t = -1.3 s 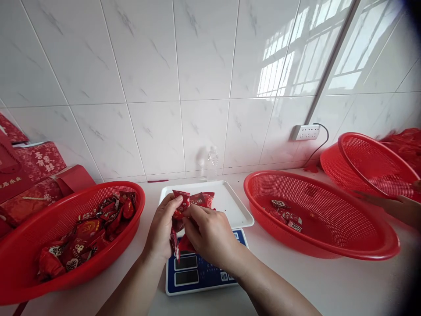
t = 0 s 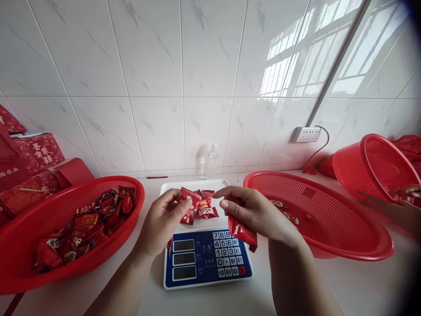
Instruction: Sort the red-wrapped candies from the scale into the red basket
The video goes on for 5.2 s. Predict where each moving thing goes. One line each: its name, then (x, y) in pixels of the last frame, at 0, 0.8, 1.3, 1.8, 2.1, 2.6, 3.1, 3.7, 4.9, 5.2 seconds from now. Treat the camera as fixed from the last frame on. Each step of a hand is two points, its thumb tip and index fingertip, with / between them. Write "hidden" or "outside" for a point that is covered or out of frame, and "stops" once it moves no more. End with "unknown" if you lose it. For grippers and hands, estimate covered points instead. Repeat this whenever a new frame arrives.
red candy packet with gold characters: (242, 233) (238, 211) (241, 237) (192, 287) (208, 284) (215, 247) (152, 206) (145, 210) stops
red candy packet with white dots: (190, 200) (225, 188) (211, 208) (217, 203) stops
thin dark red candy packet: (170, 244) (168, 237) (167, 238) (174, 238) (176, 215) (202, 238) (128, 187) (119, 188) (123, 189) (124, 188)
left hand: (190, 198)/(191, 204) (177, 190)/(182, 193) (162, 186)/(173, 197) (159, 208)/(179, 206) (185, 210)/(206, 209) (246, 303)/(215, 209) (148, 187)/(150, 177) (135, 186)/(138, 175) (138, 188)/(137, 174) (140, 188)/(140, 174)
right hand: (219, 201)/(212, 202) (227, 189)/(230, 194) (212, 210)/(209, 208) (176, 248)/(178, 257) (182, 242)/(176, 246) (237, 210)/(225, 195) (233, 179)/(228, 177) (207, 207)/(199, 207) (212, 205)/(206, 201) (212, 205)/(207, 197)

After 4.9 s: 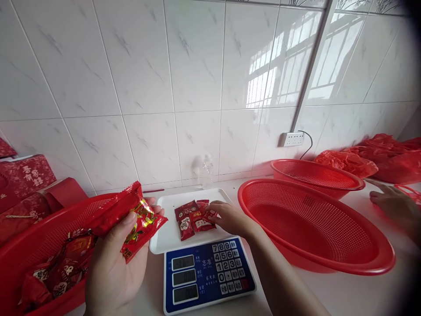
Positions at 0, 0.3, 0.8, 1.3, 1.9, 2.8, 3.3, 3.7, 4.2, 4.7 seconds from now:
red candy packet with gold characters: (141, 230) (142, 228) (145, 228) (148, 227) (146, 227) (149, 228) (154, 228) (153, 228) (155, 229) (157, 229)
red candy packet with white dots: (212, 213) (211, 212) (213, 204) (255, 180) (264, 226) (264, 226) hidden hidden hidden hidden
red candy packet with square white label: (203, 225) (203, 225) (203, 225) (203, 225) (201, 227) (207, 200) (238, 213) (277, 230) stops
small red candy packet: (203, 205) (203, 205) (203, 205) (203, 205) (203, 205) (203, 205) (203, 205) (203, 205) (206, 213) (263, 181)
thin dark red candy packet: (117, 209) (118, 208) (118, 209) (121, 209) (118, 209) (123, 210) (131, 210) (129, 209) (132, 209) (134, 210)
left hand: (132, 207)/(131, 192) (134, 206)/(134, 192) (136, 206)/(137, 193) (140, 207)/(141, 196) (137, 208)/(138, 198) (142, 208)/(144, 197) (149, 210)/(151, 200) (148, 209)/(149, 199) (151, 212)/(153, 201) (152, 211)/(156, 202)
right hand: (208, 216)/(203, 213) (209, 216)/(204, 208) (213, 208)/(208, 206) (254, 184)/(250, 177) (205, 231)/(200, 227) (205, 202)/(207, 204) (242, 181)/(243, 171) (196, 214)/(193, 212) (210, 216)/(205, 209) (266, 185)/(257, 173)

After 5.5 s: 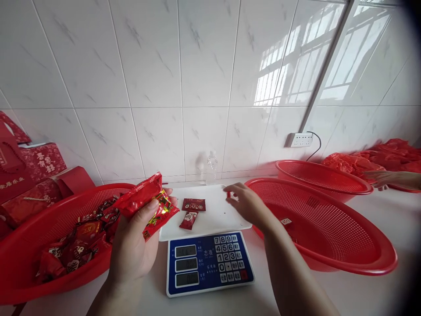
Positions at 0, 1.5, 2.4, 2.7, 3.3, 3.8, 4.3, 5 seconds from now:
red candy packet with gold characters: (160, 212) (174, 210) (176, 210) (176, 210) (179, 207) (187, 211) (203, 198) (204, 206)
small dark red candy packet with white emblem: (189, 220) (255, 185) (268, 208) stops
flat maroon packet with lettering: (194, 205) (194, 205) (199, 205) (201, 207) (255, 185) hidden hidden hidden
thin dark red candy packet: (138, 196) (164, 191) (166, 191) (167, 191) (166, 191) (170, 200) (170, 198) (180, 202)
left hand: (157, 196)/(158, 187) (173, 194)/(176, 189) (175, 195)/(177, 190) (176, 195)/(177, 190) (169, 188)/(179, 190) (181, 192)/(189, 193) (178, 193)/(178, 188) (186, 199)/(187, 197)
right hand: (229, 198)/(222, 192) (248, 181)/(247, 173) (198, 214)/(200, 210) (207, 212)/(202, 210) (259, 191)/(248, 187) (193, 206)/(189, 216) (205, 191)/(203, 200) (207, 197)/(206, 190)

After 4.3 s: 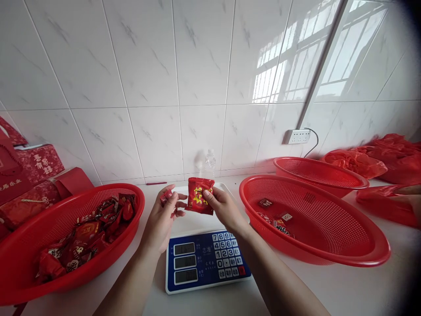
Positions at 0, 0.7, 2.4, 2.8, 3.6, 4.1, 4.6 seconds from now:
red candy packet with gold characters: (200, 196) (202, 204) (199, 216) stops
thin dark red candy packet: (168, 197) (177, 201) (198, 204) (200, 202) (197, 205) (197, 203) (206, 191)
bunch of red and white candy packets: hidden hidden hidden hidden hidden (81, 217) (120, 213)
small red candy packet with black and white print: hidden hidden hidden hidden hidden (86, 191) (97, 175)
left hand: (176, 192)/(175, 187) (183, 197)/(185, 195) unknown
right hand: (203, 189)/(201, 198) (205, 195)/(204, 188) (197, 202)/(210, 215) (199, 200)/(211, 212) (196, 203)/(209, 216) (196, 202)/(208, 214) (205, 192)/(213, 203)

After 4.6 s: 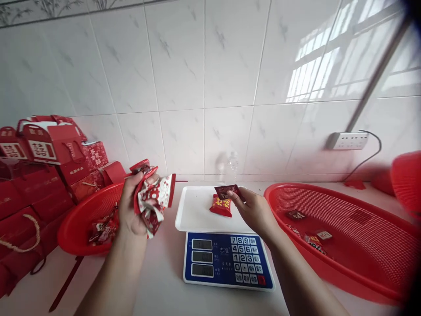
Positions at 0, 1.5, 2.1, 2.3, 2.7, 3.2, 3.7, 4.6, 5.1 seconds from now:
thin dark red candy packet: (227, 191) hidden (219, 213) stops
bunch of red and white candy packets: (153, 198) (207, 241) (188, 217) (189, 216) (192, 217) (192, 219) (193, 217) (223, 199) (217, 201)
small maroon candy packet: hidden (215, 207) (239, 204) (235, 209) (234, 208) (239, 196) (222, 206) (247, 193) (237, 194)
small red candy packet with black and white print: (139, 166) (210, 200) (171, 187) (172, 187) (176, 187) (176, 188) (175, 188) (170, 188) (188, 196)
left hand: (149, 170)/(147, 180) (220, 216)/(222, 203) (186, 189)/(185, 183) (187, 188)/(185, 183) (192, 189)/(190, 185) (188, 188)/(188, 185) (187, 185)/(187, 185) (181, 184)/(181, 183) (199, 191)/(199, 191)
right hand: (227, 192)/(233, 204) (219, 201)/(212, 196) (238, 200)/(236, 200) (235, 203)/(234, 201) (232, 204)/(230, 204) (233, 200)/(231, 192) (210, 206)/(212, 209) (228, 191)/(225, 194) (223, 191)/(218, 191)

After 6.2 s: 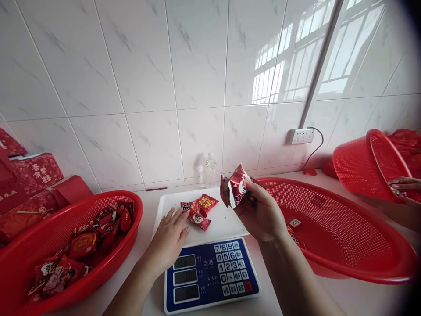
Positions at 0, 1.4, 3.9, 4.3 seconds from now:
bunch of red and white candy packets: (236, 189) (231, 197) (227, 199) (227, 198)
small red candy packet with black and white print: (189, 208) (181, 214) stops
left hand: (192, 229)/(192, 215) (129, 230)/(126, 232) (126, 253)/(125, 256) (123, 257)/(118, 262)
right hand: (242, 178)/(238, 178) (236, 182)/(236, 183) (230, 186)/(226, 183) (230, 185)/(226, 183)

